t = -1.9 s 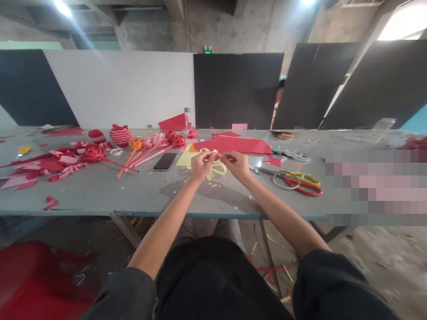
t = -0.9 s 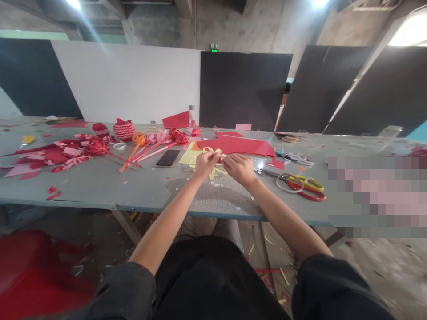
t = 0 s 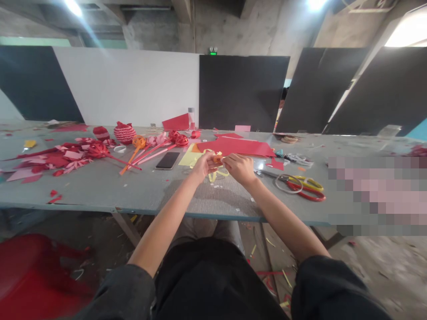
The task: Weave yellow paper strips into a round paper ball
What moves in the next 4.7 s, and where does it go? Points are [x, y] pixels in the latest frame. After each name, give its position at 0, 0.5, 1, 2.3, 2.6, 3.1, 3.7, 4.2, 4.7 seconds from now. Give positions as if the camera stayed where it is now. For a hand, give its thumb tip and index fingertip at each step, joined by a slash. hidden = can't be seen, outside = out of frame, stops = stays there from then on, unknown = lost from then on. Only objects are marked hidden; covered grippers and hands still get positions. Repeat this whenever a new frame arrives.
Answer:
left hand: [214, 152]/[218, 157] [220, 160]/[219, 166] [218, 159]/[220, 161] [216, 157]/[216, 154] [214, 156]/[214, 154] [213, 156]/[215, 156] [214, 157]/[216, 157] [219, 159]/[218, 153] [215, 152]/[215, 159]
right hand: [225, 160]/[224, 163] [225, 163]/[223, 166] [231, 156]/[229, 151] [228, 156]/[227, 157] [225, 159]/[224, 162] [222, 163]/[220, 165] [221, 164]/[217, 165] [222, 163]/[218, 164] [224, 164]/[219, 168]

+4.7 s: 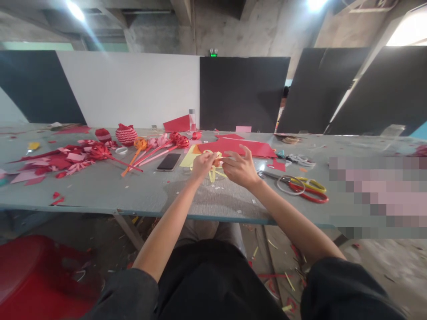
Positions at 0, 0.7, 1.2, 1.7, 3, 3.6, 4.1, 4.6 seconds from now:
left hand: [217, 153]/[217, 161] [227, 169]/[225, 172] [215, 156]/[214, 162] [214, 157]/[215, 156] [211, 154]/[211, 155] [216, 156]/[216, 155] [216, 158]/[216, 156] [211, 156]/[209, 152]
right hand: [226, 165]/[220, 170] [235, 173]/[230, 177] [232, 164]/[231, 148] [222, 159]/[224, 161] [242, 158]/[241, 158] [222, 160]/[227, 159] [222, 161]/[223, 162] [222, 165]/[218, 158]

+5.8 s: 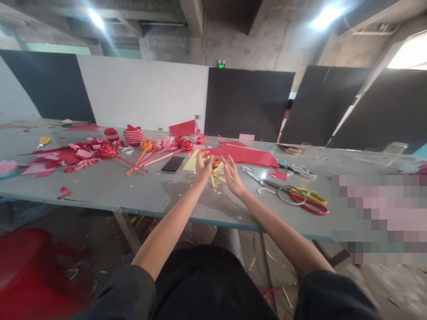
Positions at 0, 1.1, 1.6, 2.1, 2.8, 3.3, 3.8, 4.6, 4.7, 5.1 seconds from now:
left hand: [213, 156]/[209, 153] [219, 159]/[219, 157] [220, 159]/[220, 159] [219, 159]/[219, 159] [220, 159]/[219, 159] [215, 158]/[212, 156] [220, 164]/[218, 159] [220, 168]/[220, 161] [224, 172]/[222, 165] [221, 163]/[222, 157]
right hand: [224, 165]/[219, 158] [227, 164]/[227, 164] [227, 164]/[227, 165] [227, 164]/[227, 164] [227, 166]/[226, 163] [231, 165]/[229, 159] [226, 169]/[224, 168] [233, 161]/[235, 164] stops

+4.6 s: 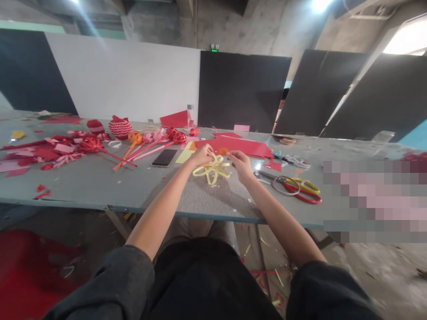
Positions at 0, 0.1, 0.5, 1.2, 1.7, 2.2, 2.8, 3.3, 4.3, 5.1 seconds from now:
yellow paper strip ball with orange disc: [213, 169] [214, 170] [214, 167] [214, 161] stops
left hand: [213, 161]/[213, 154] [217, 165]/[215, 158] [214, 156]/[215, 150] [214, 154]/[214, 146] [214, 154]/[217, 146] [215, 153]/[217, 147] [216, 152]/[217, 149] [218, 152]/[215, 146] [222, 158]/[214, 144] [220, 159]/[215, 144]

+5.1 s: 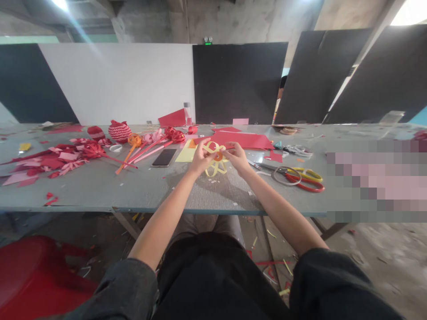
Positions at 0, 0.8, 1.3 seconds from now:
yellow paper strip ball with orange disc: [214, 157] [212, 152] [210, 133]
left hand: [218, 154]/[212, 140] [211, 145]/[208, 137] [202, 110]/[205, 115]
right hand: [220, 150]/[226, 146] [233, 144]/[237, 142] [237, 143]/[240, 140]

